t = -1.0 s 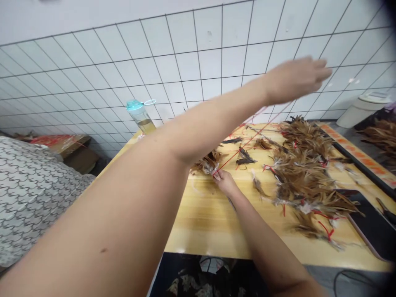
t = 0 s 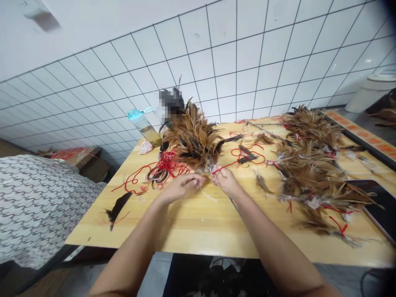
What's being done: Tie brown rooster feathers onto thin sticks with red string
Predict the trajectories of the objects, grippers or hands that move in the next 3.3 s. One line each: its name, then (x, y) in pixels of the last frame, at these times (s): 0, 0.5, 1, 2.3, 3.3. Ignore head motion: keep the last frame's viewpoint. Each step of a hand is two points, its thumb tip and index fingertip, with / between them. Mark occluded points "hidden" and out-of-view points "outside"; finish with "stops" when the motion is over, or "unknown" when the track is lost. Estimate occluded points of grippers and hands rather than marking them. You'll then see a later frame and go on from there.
brown feather duster on a thin stick: (197, 142) (205, 139) (207, 140) (204, 151) (212, 143)
long red tying string: (243, 157) (244, 156) (242, 159) (237, 163) (241, 163)
left hand: (201, 183)/(205, 183) (226, 176)/(230, 168) unknown
right hand: (210, 167)/(214, 177) (217, 164)/(221, 171) (217, 169)/(222, 171) (211, 175)/(214, 175) (221, 170)/(221, 172)

